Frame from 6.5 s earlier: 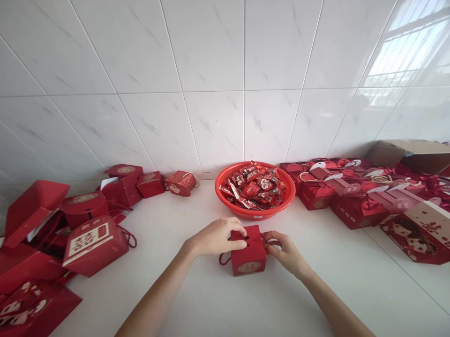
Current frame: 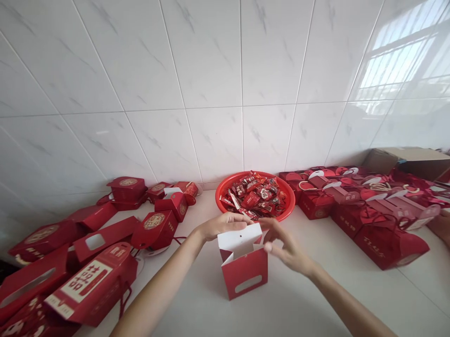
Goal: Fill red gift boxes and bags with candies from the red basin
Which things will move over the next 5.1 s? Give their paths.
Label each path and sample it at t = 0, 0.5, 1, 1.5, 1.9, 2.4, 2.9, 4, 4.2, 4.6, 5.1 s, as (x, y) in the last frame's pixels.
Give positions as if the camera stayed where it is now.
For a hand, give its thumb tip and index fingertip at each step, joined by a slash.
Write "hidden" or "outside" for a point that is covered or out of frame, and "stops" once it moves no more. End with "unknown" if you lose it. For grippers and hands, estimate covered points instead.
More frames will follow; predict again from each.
left hand: (249, 226)/(256, 228) (230, 193)/(236, 190) (236, 199)/(239, 198) (246, 174)/(246, 178) (258, 182)/(259, 183) (250, 193)/(250, 183) (251, 217)/(245, 212) (240, 220)/(247, 212) (242, 218)/(249, 213) (243, 202)/(246, 202) (259, 218)/(250, 217)
right hand: (262, 243)/(256, 225) (261, 185)/(262, 187) (260, 189)/(260, 191) (257, 190)/(258, 193) (257, 188)/(257, 190) (263, 191)/(258, 184) (267, 187)/(269, 182) (271, 179)/(273, 183) (269, 183)/(274, 185) (268, 188)/(270, 184) (265, 188)/(267, 185)

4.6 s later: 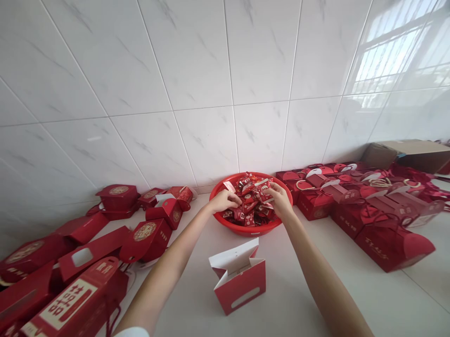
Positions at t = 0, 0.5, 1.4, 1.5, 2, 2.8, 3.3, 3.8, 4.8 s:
left hand: (239, 206)/(242, 206) (256, 223)/(246, 222) (240, 218)/(236, 219) (239, 211)/(237, 215) (242, 224)/(239, 221) (250, 192)/(253, 187) (246, 204)/(249, 187) (250, 190)/(248, 192) (243, 199)/(254, 191)
right hand: (263, 191)/(265, 186) (259, 191)/(262, 187) (276, 184)/(280, 185) (275, 184)/(278, 185) (270, 185)/(273, 185) (264, 186)/(267, 184) (265, 185)/(268, 183) (263, 185)/(265, 184) (260, 190)/(263, 185)

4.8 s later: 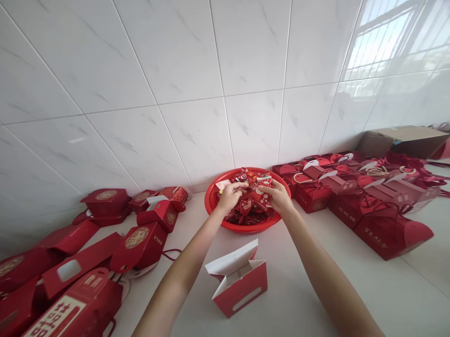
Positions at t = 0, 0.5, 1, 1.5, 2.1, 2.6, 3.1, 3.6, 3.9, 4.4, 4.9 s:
red gift bag with oval window: (239, 283) (239, 283) (239, 283) (239, 283) (239, 283) (239, 283) (239, 283) (239, 283) (242, 284) (233, 260) (232, 259)
handful of red wrapped candies: (262, 189) (265, 190) (265, 188) (265, 189) (265, 189) (265, 188) (265, 192) (254, 192) (268, 194) (241, 214) (225, 218)
left hand: (241, 196)/(251, 188) (249, 215)/(247, 205) (247, 204)/(242, 205) (243, 191)/(241, 189) (267, 190)/(260, 198) (266, 194)/(264, 195) (252, 190)/(244, 201) (231, 196)/(232, 189) (226, 266)/(231, 268) (235, 248)/(237, 223) (227, 252)/(233, 232)
right hand: (258, 186)/(261, 181) (260, 184)/(264, 181) (261, 184)/(265, 181) (261, 184)/(265, 180) (263, 180)/(266, 179) (264, 181)/(266, 177) (263, 178)/(265, 177) (249, 188)/(248, 180) (262, 196)/(256, 183) (246, 222)/(240, 212) (216, 227)/(224, 222)

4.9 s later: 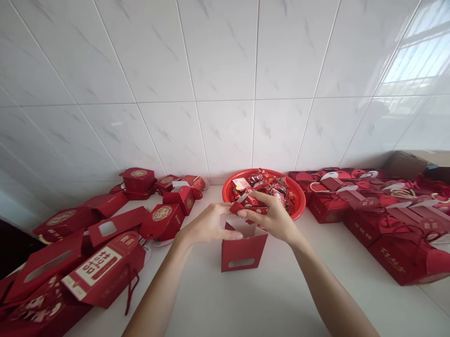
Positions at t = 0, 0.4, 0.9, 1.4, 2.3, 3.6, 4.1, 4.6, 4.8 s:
red gift bag with oval window: (243, 247) (243, 246) (244, 245) (241, 245) (259, 225) hidden hidden hidden hidden
small red gift box with white-lined flaps: (179, 198) (179, 198) (179, 198) (179, 198) (179, 198) (179, 198) (179, 198) (179, 201) (192, 197)
left hand: (244, 236)/(250, 221) (242, 236)/(248, 212) (241, 236)/(249, 215) (234, 232)/(244, 215) (244, 198)/(241, 189) (242, 215)/(247, 211) (199, 190)/(201, 186) (173, 199)/(177, 197) (181, 189)/(183, 193)
right hand: (239, 211)/(244, 210) (245, 199)/(246, 203) (238, 207)/(242, 210) (258, 199)/(254, 193) (270, 190)/(267, 198) unknown

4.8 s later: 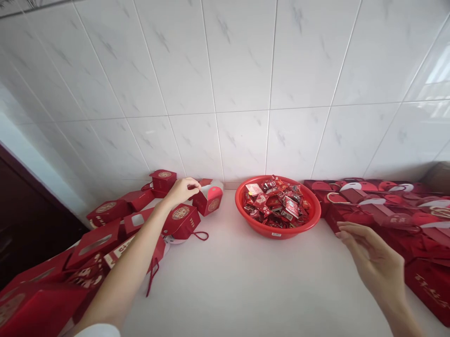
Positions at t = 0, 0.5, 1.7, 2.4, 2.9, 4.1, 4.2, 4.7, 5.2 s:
small red gift box with white-lined flaps: (207, 198) (267, 265) (271, 264) (273, 269) stops
few red candy packets: hidden hidden hidden hidden hidden hidden hidden (247, 186) (294, 208)
left hand: (199, 189)/(200, 193) (267, 259)/(275, 273) (257, 296)/(265, 253) (255, 296)/(267, 253) (253, 207)/(257, 200) (254, 188)/(254, 189) (254, 189)/(253, 189) (255, 182)/(252, 185) (285, 200)/(284, 202)
right hand: (339, 231)/(339, 229) (294, 248)/(288, 239) (291, 265)/(279, 237) (289, 263)/(282, 244) (310, 236)/(303, 241) (301, 243)/(298, 248) (301, 243)/(298, 249) (307, 237)/(303, 243) (303, 205)/(298, 202)

